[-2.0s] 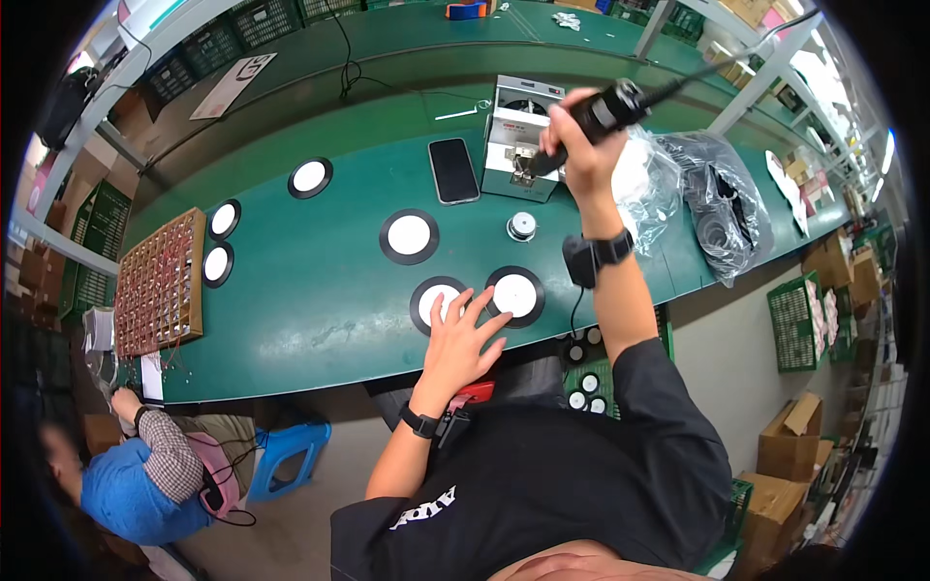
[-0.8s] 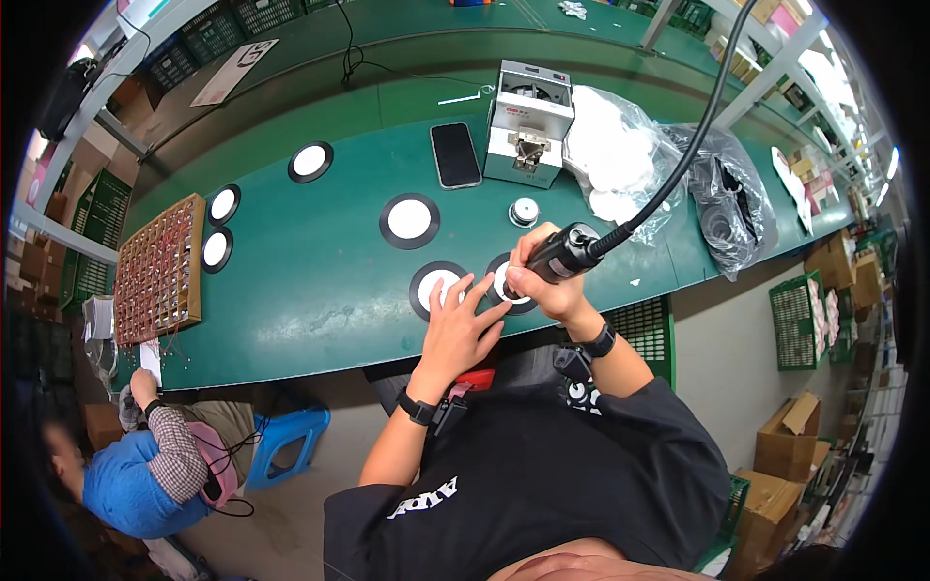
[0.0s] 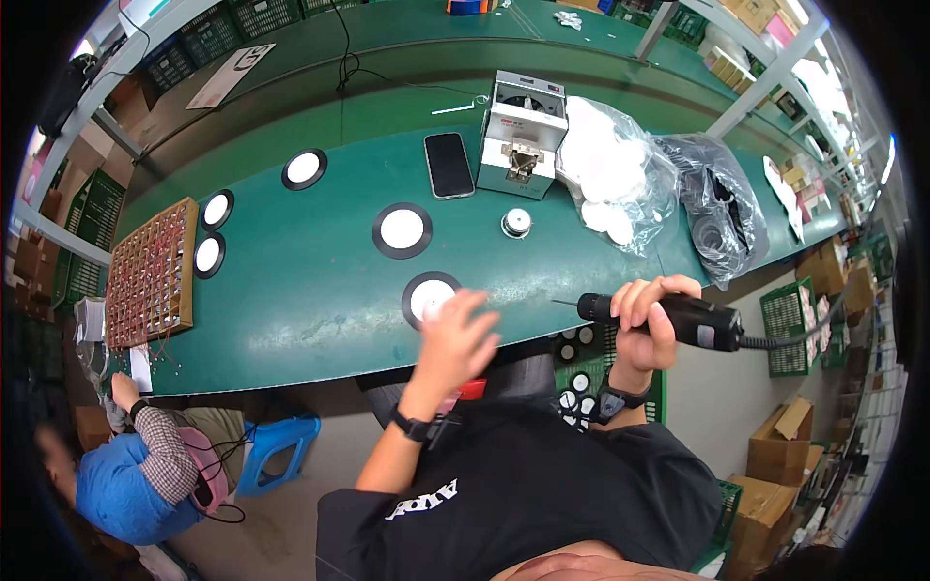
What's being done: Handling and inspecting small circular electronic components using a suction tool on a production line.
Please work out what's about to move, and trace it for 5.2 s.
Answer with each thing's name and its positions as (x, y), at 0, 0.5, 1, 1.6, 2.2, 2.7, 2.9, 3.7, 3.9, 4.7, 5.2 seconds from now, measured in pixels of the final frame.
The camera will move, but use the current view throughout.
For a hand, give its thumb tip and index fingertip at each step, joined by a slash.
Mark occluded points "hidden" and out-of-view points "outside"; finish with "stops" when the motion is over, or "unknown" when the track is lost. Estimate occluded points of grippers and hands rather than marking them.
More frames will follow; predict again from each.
black corded electric screwdriver: (663, 315) (588, 112) (585, 172) (565, 148) (740, 235) (764, 193) (769, 198) (753, 189) (750, 184) (745, 178) (741, 175)
white disc with black rim: (433, 301) (478, 285) stops
small round silver speaker magnet: (516, 224) (516, 224) (516, 224) (516, 224) (516, 224) (521, 221) (509, 220) (523, 211) (535, 206) hidden hidden
left hand: (492, 343)/(495, 318) (469, 320)/(476, 299) (473, 324)/(478, 303) (473, 323)/(479, 302) (498, 250)/(495, 225) (512, 233)/(514, 205) (504, 227)/(501, 206) (517, 220)/(523, 195) (527, 217)/(536, 191) (552, 240)/(562, 222) (558, 235)/(564, 214)
right hand: (657, 306)/(666, 285) (554, 101)/(564, 93) (551, 154)/(558, 142) (528, 142)/(536, 136) (738, 287)/(734, 250) (755, 222)/(748, 182) (760, 226)/(754, 191) (748, 195)/(734, 165) (740, 184)/(724, 157) (732, 172)/(716, 150) (727, 169)/(713, 150)

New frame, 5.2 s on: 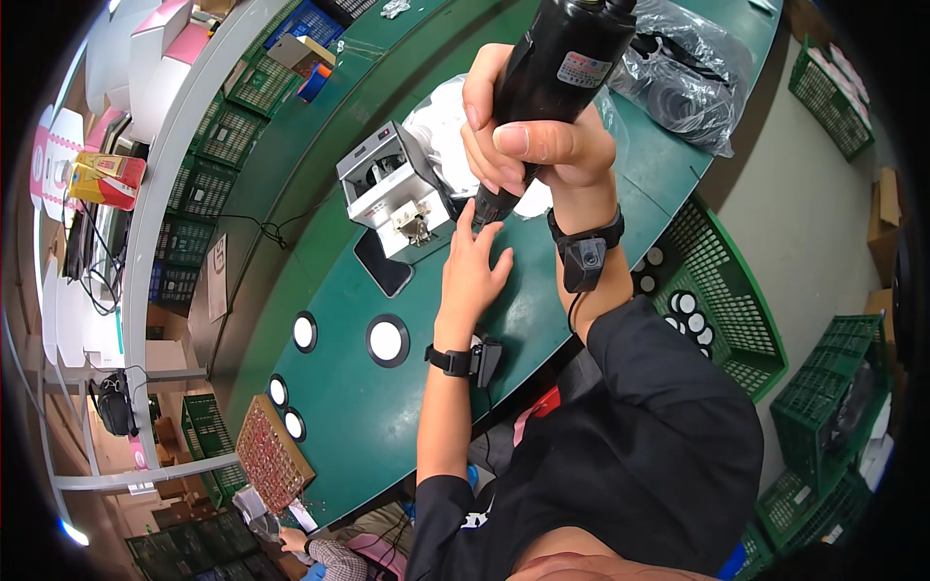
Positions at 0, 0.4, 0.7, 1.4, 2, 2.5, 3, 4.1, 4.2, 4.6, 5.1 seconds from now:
black corded electric screwdriver: (542, 99) (536, 99) (525, 98) (514, 102) (504, 106) (496, 110) hidden (389, 182) (386, 184) (372, 192) (362, 206)
small round silver speaker magnet: hidden hidden hidden (486, 253) (485, 238) (458, 266) (446, 280) (453, 274) stops
left hand: (507, 252)/(499, 227) (511, 248)/(506, 224) (506, 242)/(503, 219) (484, 281)/(467, 257) (501, 253)/(474, 224) (471, 274)/(447, 260) (456, 293)/(430, 281) (466, 281)/(442, 260) stops
right hand: (495, 136)/(473, 116) (488, 140)/(472, 117) (470, 146)/(457, 123) unknown

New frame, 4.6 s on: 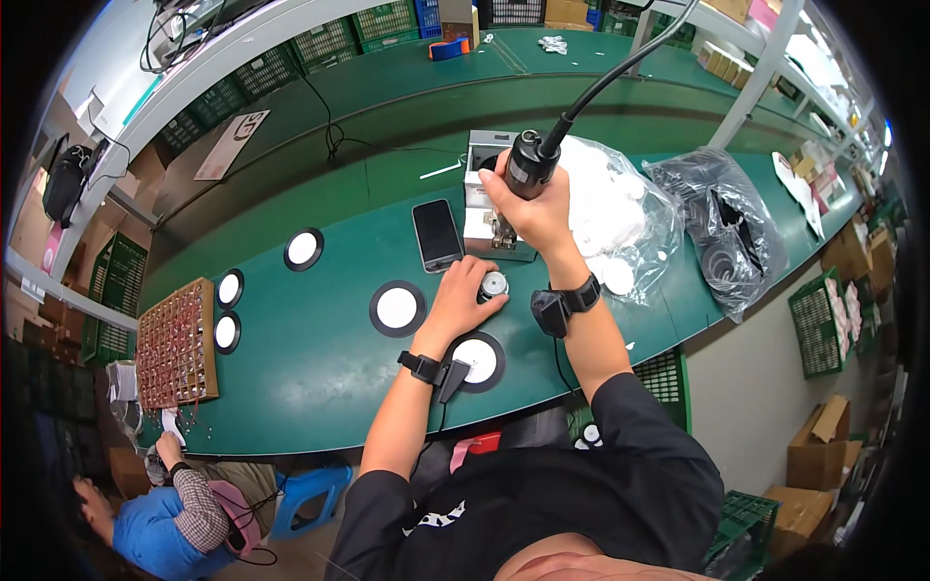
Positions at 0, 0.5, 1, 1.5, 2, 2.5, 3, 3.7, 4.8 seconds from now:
black corded electric screwdriver: (523, 179) (514, 183) (522, 203) (522, 203) (521, 204) (521, 205) (533, 205) (613, 384) (548, 330)
right hand: (482, 177)/(495, 175) (472, 192)/(484, 186) (476, 217)/(487, 201) unknown

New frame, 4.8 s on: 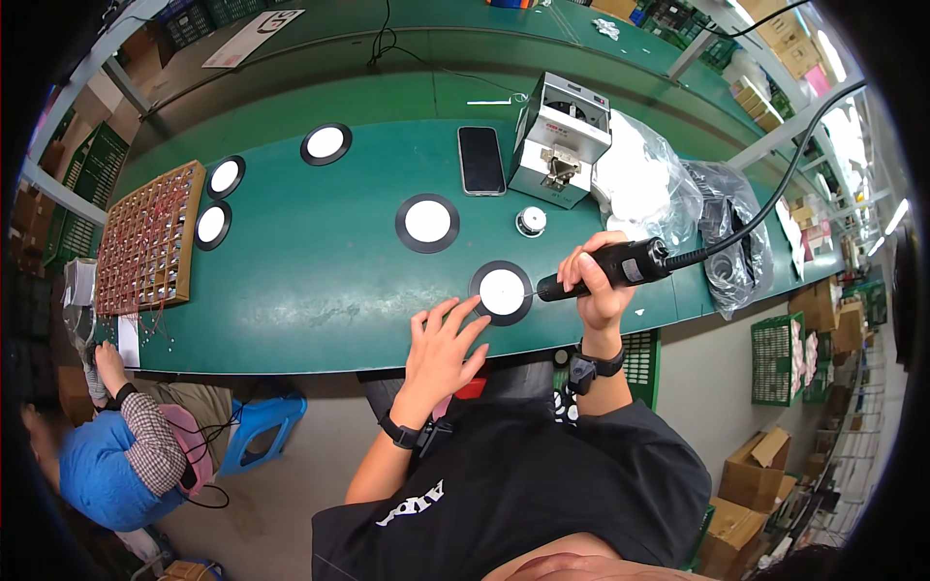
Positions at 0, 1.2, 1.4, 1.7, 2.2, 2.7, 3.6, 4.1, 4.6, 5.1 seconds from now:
black corded electric screwdriver: (606, 270) (580, 308) (581, 308) (580, 309) (593, 311) (601, 286) (592, 265) (645, 135) (621, 211) (595, 250)
left hand: (482, 347)/(485, 320) (481, 341)/(477, 333) (481, 342)/(476, 335) (480, 341)/(475, 336) (480, 341)/(476, 325) (482, 343)/(486, 312) (481, 343)/(482, 312) (481, 341)/(483, 311) (482, 351)/(492, 322) (481, 355)/(494, 325)
right hand: (583, 257)/(592, 242) (564, 302)/(566, 285) (563, 303)/(566, 286) (563, 304)/(565, 287) (566, 298)/(578, 281) (574, 270)/(585, 257) (558, 253)/(569, 244) (625, 104)/(629, 110) (592, 190)/(597, 181) (553, 245)/(566, 236)

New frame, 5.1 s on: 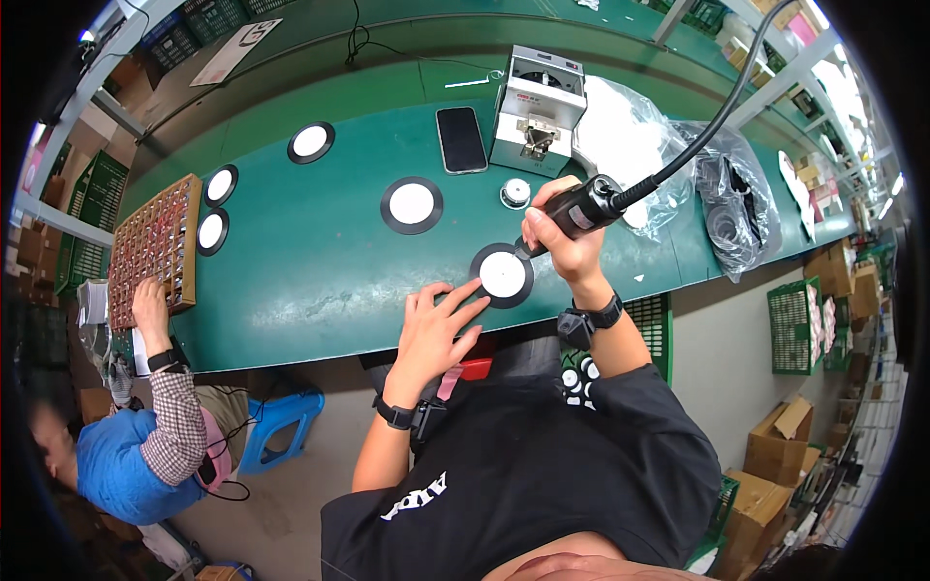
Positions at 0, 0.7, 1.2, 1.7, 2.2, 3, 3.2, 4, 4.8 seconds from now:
black corded electric screwdriver: (573, 214) (557, 211) (597, 92) (580, 174) (535, 230) (591, 172) (603, 90) (626, 250) (640, 277)
left hand: (475, 331)/(485, 301) (477, 333)/(486, 302) (476, 332)/(483, 302) (476, 331)/(483, 301) (477, 330)/(484, 301) (475, 330)/(483, 301) (475, 328)/(482, 300) (486, 424)/(512, 396) (466, 544)/(466, 474)
right hand: (528, 213)/(541, 202) (512, 217)/(528, 213) (556, 75)/(565, 63) (540, 168)/(548, 158) (485, 235)/(499, 219) (541, 161)/(554, 148) (567, 67)/(576, 67) (619, 257)/(613, 223) (660, 284)/(649, 249)

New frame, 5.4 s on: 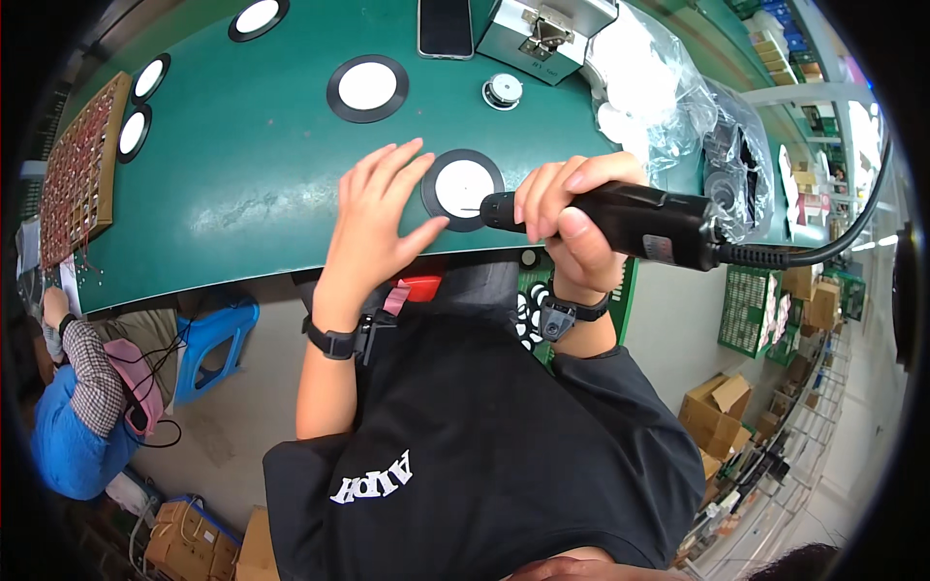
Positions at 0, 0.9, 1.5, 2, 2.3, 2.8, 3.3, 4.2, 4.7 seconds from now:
black corded electric screwdriver: (603, 219) outside (565, 216) (547, 204) (539, 224) (625, 236) (678, 268) (632, 103) (582, 158)
white disc with black rim: (368, 87) (368, 87) (368, 87) (368, 87) (368, 87) (368, 87) (368, 87) (451, 154) (454, 155)
left hand: (438, 219)/(429, 162) (447, 229)/(437, 169) (449, 226)/(436, 168) (447, 226)/(436, 167) (447, 226)/(435, 168) (449, 232)/(442, 169) (452, 186)/(446, 120) (458, 197)/(465, 166) (459, 201)/(471, 170)
right hand: (570, 220)/(579, 181) outside (501, 209)/(518, 181) (475, 199)/(496, 183) (461, 220)/(485, 197) (598, 223)/(607, 197) (682, 272)/(691, 235) (586, 78)/(599, 60) (522, 144)/(545, 121)

